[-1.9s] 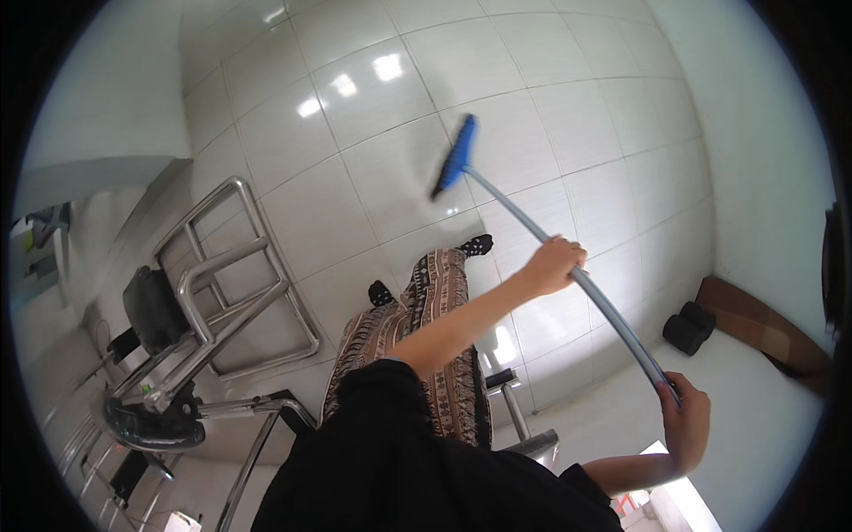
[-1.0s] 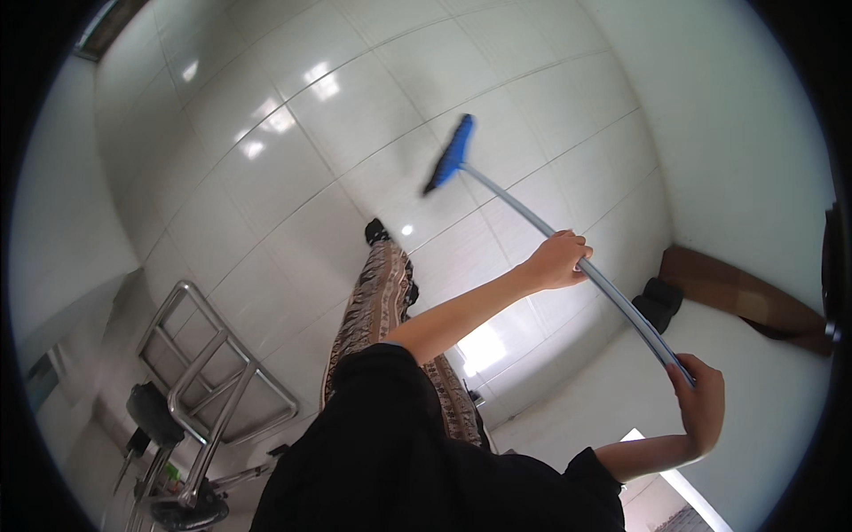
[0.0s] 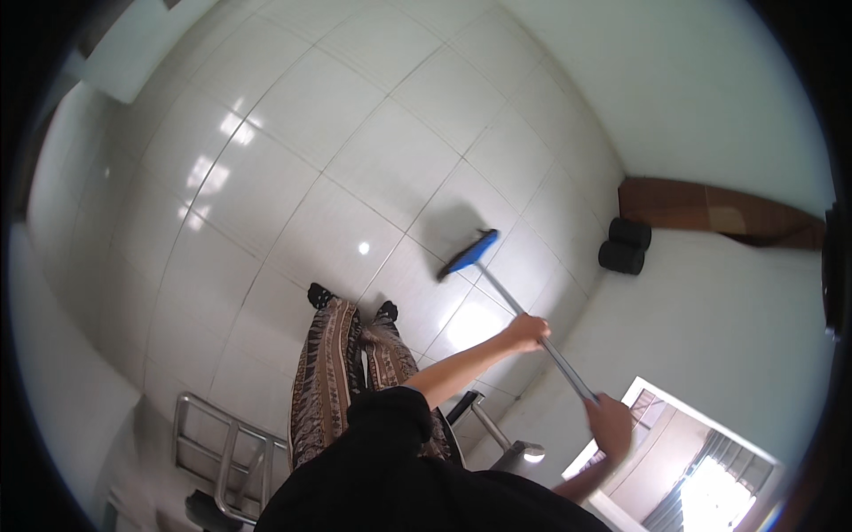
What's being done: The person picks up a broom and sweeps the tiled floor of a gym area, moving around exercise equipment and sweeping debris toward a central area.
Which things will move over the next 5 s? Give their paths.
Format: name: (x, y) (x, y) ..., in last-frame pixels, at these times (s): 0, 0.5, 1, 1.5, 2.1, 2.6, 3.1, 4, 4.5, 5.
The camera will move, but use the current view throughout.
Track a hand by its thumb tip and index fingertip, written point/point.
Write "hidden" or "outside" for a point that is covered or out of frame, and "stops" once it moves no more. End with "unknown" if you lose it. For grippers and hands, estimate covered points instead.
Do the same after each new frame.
blue broom with black bristles: (511, 302) (432, 235) (510, 251) (569, 151) (441, 112) (440, 54) (411, 32) (228, 35) outside (138, 103)
left hand: (540, 347)/(539, 342) (458, 271)/(448, 267) (547, 300)/(543, 296) (573, 185)/(569, 184) (482, 154)/(483, 149) (473, 89)/(469, 89) (494, 59)/(484, 59) (284, 44)/(281, 43) outside (198, 70)/(195, 72)
right hand: (587, 405)/(595, 408) (527, 341)/(536, 338) (639, 321)/(638, 326) (646, 214)/(653, 222) (593, 167)/(590, 162) (567, 76)/(567, 72) (604, 43)/(598, 44) outside outside outside

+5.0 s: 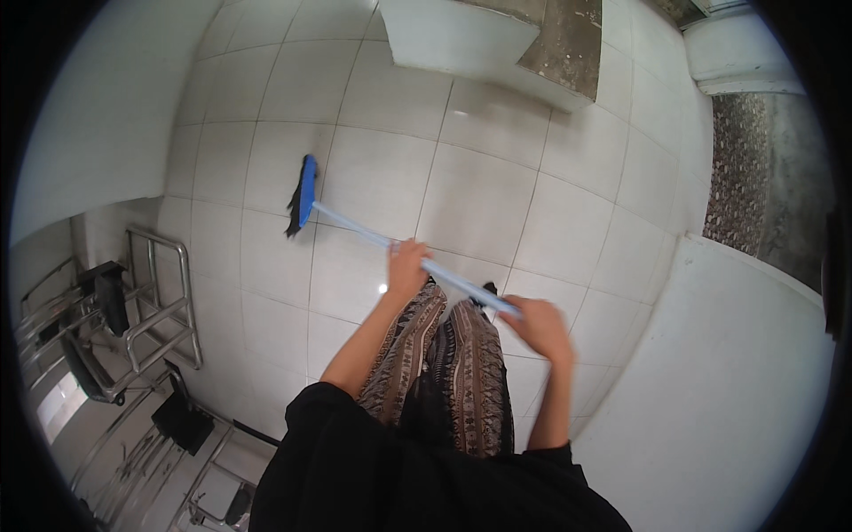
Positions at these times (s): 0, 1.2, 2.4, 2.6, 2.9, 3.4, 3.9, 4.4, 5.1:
blue broom with black bristles: (379, 239) (435, 74) (233, 60) (193, 139) (196, 64) (224, 9) (155, 107) (151, 73) (141, 199)
left hand: (436, 260)/(433, 259) (517, 108)/(511, 103) (283, 44)/(277, 52) (237, 121)/(235, 124) (244, 19)/(238, 28) outside (194, 79)/(191, 79) (175, 45)/(176, 53) (168, 152)/(165, 160)
right hand: (509, 320)/(513, 308) (631, 101)/(635, 99) (229, 19)/(234, 10) (216, 84)/(222, 76) outside (225, 1)/outside (163, 47)/(165, 47) (143, 48)/(144, 42) (104, 108)/(107, 109)

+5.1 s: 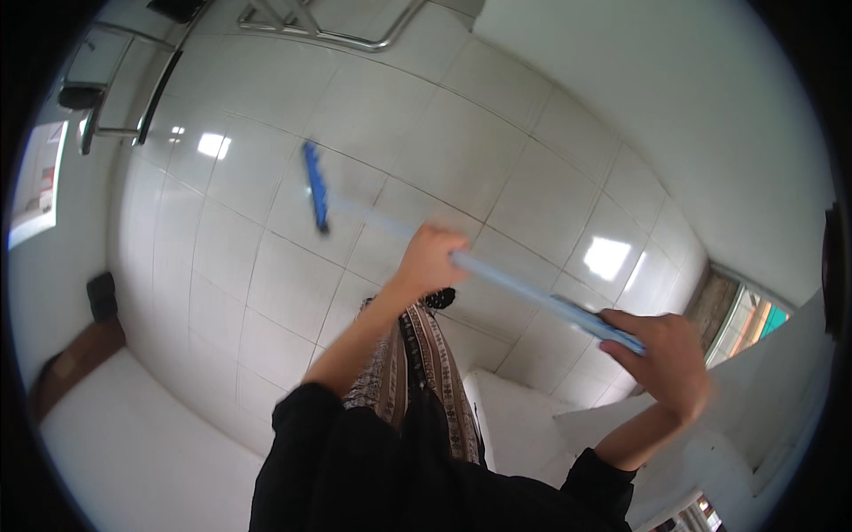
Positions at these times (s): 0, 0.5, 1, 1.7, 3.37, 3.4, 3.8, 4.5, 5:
blue broom with black bristles: (406, 233) (386, 265) (386, 155) (348, 188) (401, 88) (405, 78) (325, 145) (490, 21) outside
left hand: (468, 267)/(460, 254) (431, 264)/(426, 261) (462, 165)/(444, 173) (416, 191)/(403, 169) (494, 100)/(491, 94) (501, 91)/(496, 85) (409, 135)/(402, 130) (588, 32)/(583, 19) (501, 9)/outside
right hand: (603, 341)/(604, 323) (506, 267)/(506, 264) (601, 243)/(591, 197) (463, 137)/(461, 133) (547, 91)/(555, 88) (560, 76)/(568, 75) (468, 86)/(475, 88) outside outside

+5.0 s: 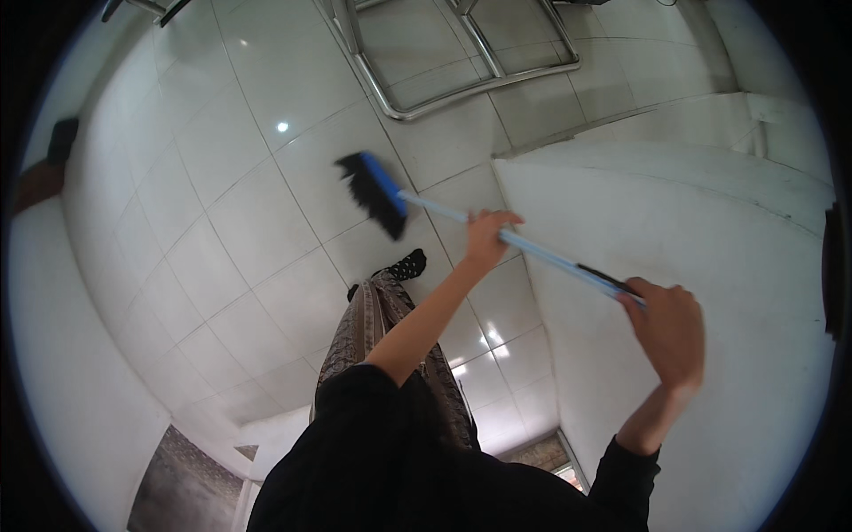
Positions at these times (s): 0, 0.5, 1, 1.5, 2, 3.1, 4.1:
blue broom with black bristles: (466, 218) (495, 255) (385, 274) (430, 256) (439, 225) (440, 256) (409, 204)
left hand: (498, 236)/(516, 224) (557, 307)/(556, 294) (439, 280)/(441, 271) (513, 274)/(518, 262) (503, 247)/(506, 236) (405, 334)/(415, 327) (348, 278)/(353, 278)
right hand: (618, 296)/(626, 294) (676, 404)/(680, 401) (534, 327)/(539, 319) (670, 369)/(672, 350) (611, 290)/(616, 281) (404, 471)/(402, 470) (309, 367)/(318, 361)

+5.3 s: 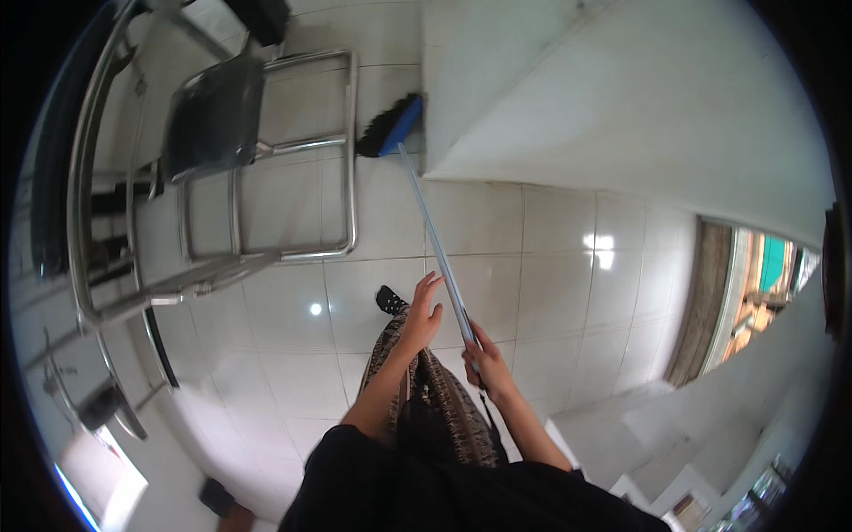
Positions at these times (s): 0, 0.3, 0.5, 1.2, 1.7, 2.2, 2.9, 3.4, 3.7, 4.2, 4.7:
blue broom with black bristles: (435, 239) (406, 106) (408, 83) (474, 311) (627, 372) (634, 298) (572, 367) (669, 310) (619, 324) (566, 399) (578, 389)
left hand: (436, 304)/(435, 275) (391, 285)/(390, 266) (386, 269)/(388, 251) (478, 331)/(477, 319) (605, 391)/(620, 375) (540, 356)/(545, 345) (539, 401)/(566, 381) (511, 378)/(519, 364) (527, 377)/(538, 363) (553, 440)/(556, 431) (564, 416)/(569, 413)
right hand: (466, 339)/(466, 317) (407, 152)/(406, 152) (410, 114)/(407, 122) (562, 451)/(545, 431) (599, 457)/(592, 445) (607, 315)/(598, 314) (537, 467)/(527, 467) (649, 321)/(646, 323) (581, 363)/(572, 358) (552, 509)/(543, 512) (607, 485)/(608, 477)

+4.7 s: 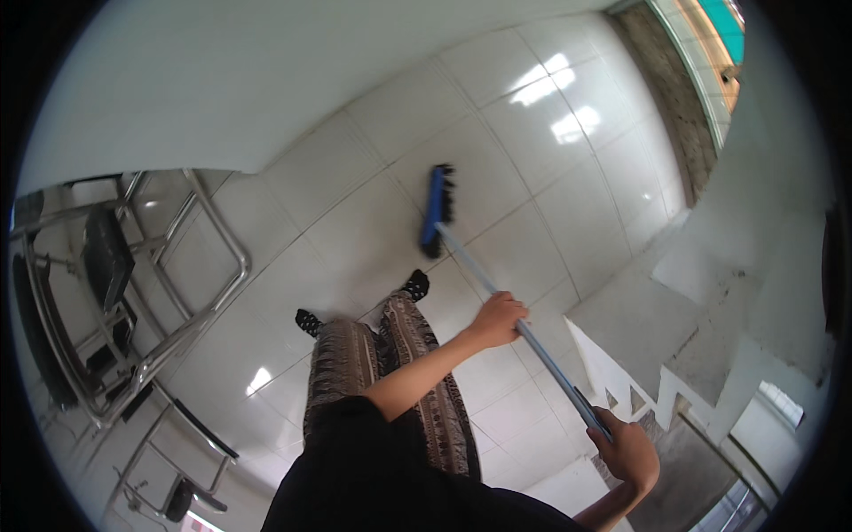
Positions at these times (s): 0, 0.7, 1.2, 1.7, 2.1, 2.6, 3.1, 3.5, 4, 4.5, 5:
blue broom with black bristles: (490, 287) (307, 315) (230, 249) (162, 281) (149, 264) (139, 258) (112, 262) (101, 228) (144, 184) (128, 199) (130, 243)
left hand: (512, 328)/(517, 322) (348, 346)/(348, 341) (278, 255)/(268, 243) (197, 268)/(194, 277) (196, 223)/(193, 223) (186, 244)/(182, 245) (157, 233)/(155, 230) (141, 196)/(137, 196) (191, 173)/(189, 173) (168, 178)/(162, 180) (175, 230)/(172, 230)
right hand: (588, 427)/(593, 409) (420, 416)/(425, 410) (277, 342)/(296, 325) (201, 328)/(215, 313) (105, 269)/(112, 253) (98, 259)/(100, 240) (66, 234)/(67, 217) unknown

